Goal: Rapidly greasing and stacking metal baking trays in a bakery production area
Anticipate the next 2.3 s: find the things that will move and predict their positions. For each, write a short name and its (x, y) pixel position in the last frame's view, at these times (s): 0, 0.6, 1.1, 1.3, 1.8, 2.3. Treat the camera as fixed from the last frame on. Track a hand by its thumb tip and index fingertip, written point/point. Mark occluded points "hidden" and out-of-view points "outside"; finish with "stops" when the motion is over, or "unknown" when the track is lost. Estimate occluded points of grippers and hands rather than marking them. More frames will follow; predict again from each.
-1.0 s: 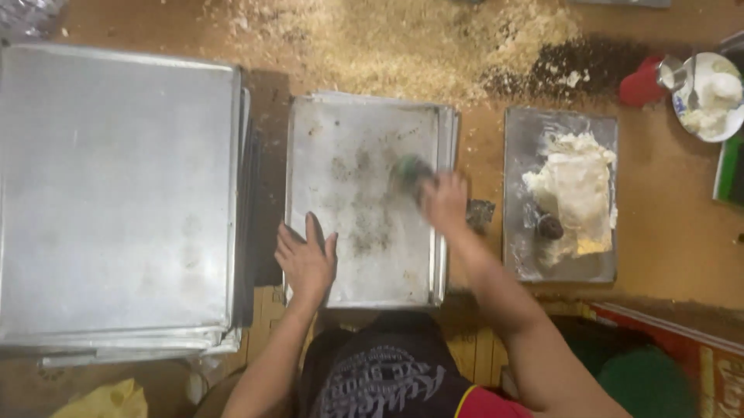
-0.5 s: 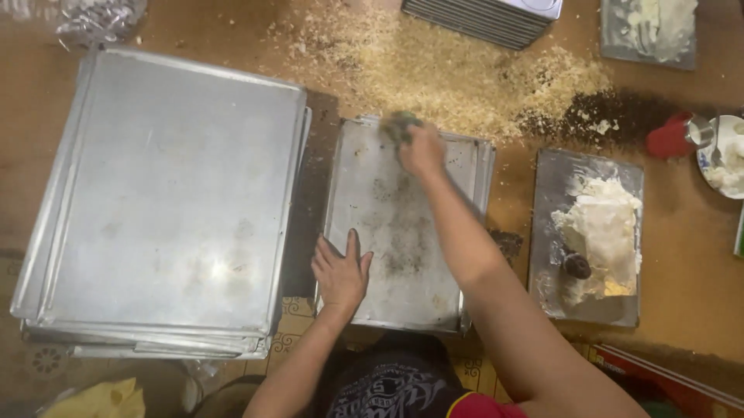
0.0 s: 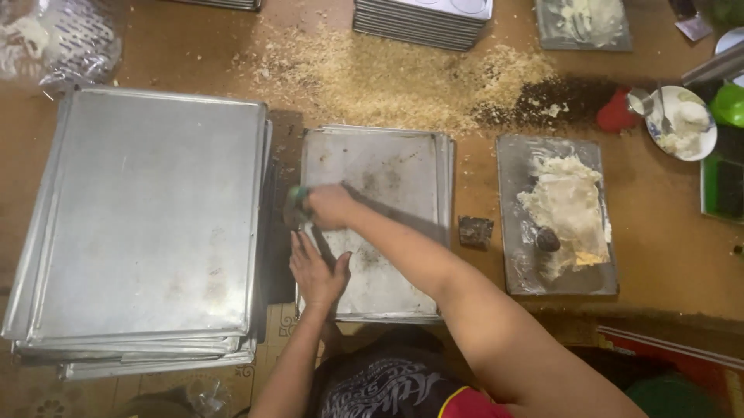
green greasing rag: (298, 206) (425, 245) (365, 117) (383, 160) (394, 201) (320, 122)
dark-stained metal baking tray: (370, 223) (368, 220) (344, 206) (198, 198) (122, 209) (122, 209)
left hand: (344, 251)/(300, 229) (315, 282)/(293, 271) (292, 306)/(292, 277) (113, 332)/(99, 296) (320, 292)/(305, 264) (319, 292)/(298, 274)
right hand: (313, 220)/(311, 214) (433, 264)/(431, 260) (371, 148)/(379, 132) (389, 179)/(393, 170) (393, 231)/(398, 218) (329, 130)/(326, 128)

